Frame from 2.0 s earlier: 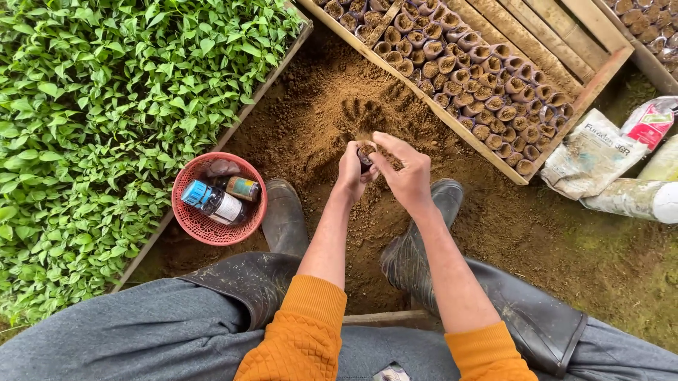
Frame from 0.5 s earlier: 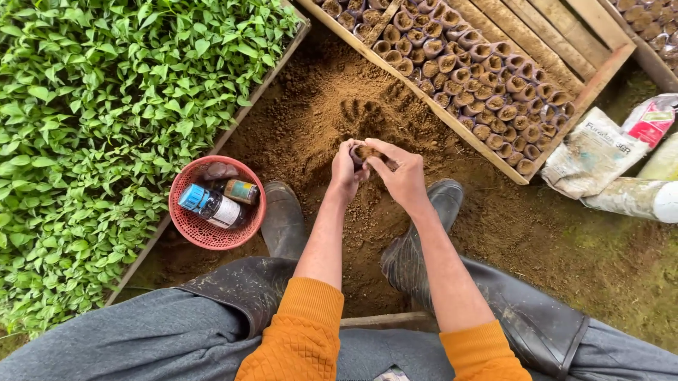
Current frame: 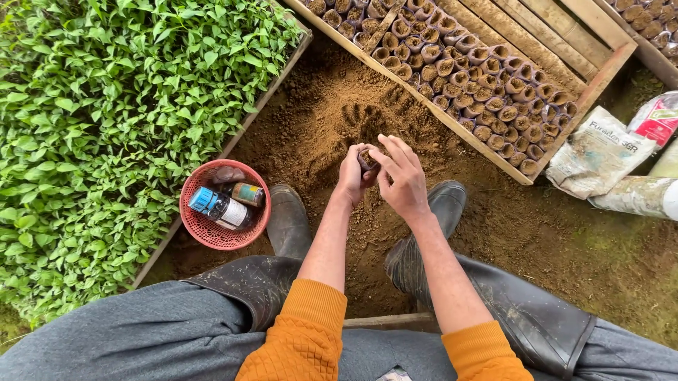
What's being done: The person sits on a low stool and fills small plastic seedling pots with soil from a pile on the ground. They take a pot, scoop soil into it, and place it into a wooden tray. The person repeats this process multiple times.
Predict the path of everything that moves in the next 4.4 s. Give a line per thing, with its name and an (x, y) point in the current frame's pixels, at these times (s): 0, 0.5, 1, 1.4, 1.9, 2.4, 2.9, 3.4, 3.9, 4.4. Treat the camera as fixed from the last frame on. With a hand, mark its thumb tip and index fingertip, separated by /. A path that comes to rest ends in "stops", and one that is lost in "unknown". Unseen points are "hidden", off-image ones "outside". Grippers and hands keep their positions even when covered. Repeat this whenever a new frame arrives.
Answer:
small plastic seedling pot: (368, 160) (366, 157) (348, 160) (340, 163) (370, 159) stops
left hand: (362, 141)/(378, 152) (364, 140)/(377, 152) (343, 141)/(356, 150) (332, 148)/(345, 156) (363, 144)/(376, 155) (370, 140)/(381, 150) (371, 136)/(384, 147) (374, 141)/(383, 153) (369, 140)/(378, 148) (370, 140)/(384, 149)
right hand: (385, 164)/(368, 153) (396, 160)/(366, 151) (371, 152)/(378, 131) (372, 147)/(369, 139) (391, 163)/(379, 145) (393, 168)/(373, 157) (400, 166)/(374, 154) (394, 165)/(370, 159) (392, 169)/(365, 158) (396, 166)/(373, 153)

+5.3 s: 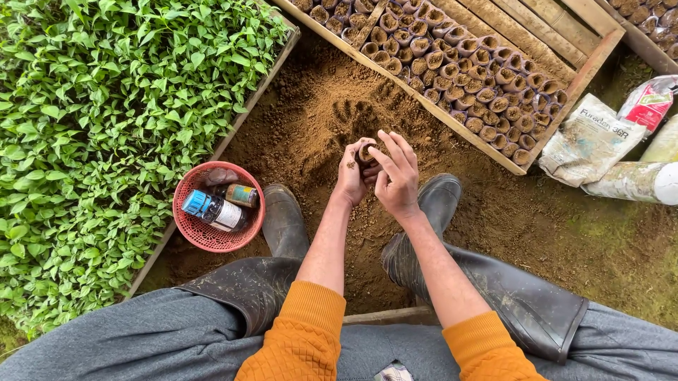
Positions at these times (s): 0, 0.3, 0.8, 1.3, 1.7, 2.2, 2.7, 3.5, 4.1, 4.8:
small plastic seedling pot: (367, 156) (365, 158) (361, 156) (365, 156) (363, 155) (356, 161) (418, 150) (457, 109) (485, 15) (481, 27)
left hand: (363, 140)/(375, 147) (360, 143)/(373, 148) (356, 139)/(372, 145) (357, 140)/(369, 151) (355, 141)/(368, 153) (333, 133)/(378, 146) (371, 160)/(368, 155) (375, 187)/(329, 181) (378, 187)/(324, 182) (380, 185)/(329, 183)
right hand: (389, 162)/(368, 150) (384, 159)/(365, 157) (382, 162)/(361, 156) (387, 161)/(365, 158) (386, 156)/(373, 137) (358, 170)/(354, 154) (403, 153)/(404, 146) (438, 113)/(437, 108) (479, 18)/(474, 21) (477, 26)/(470, 26)

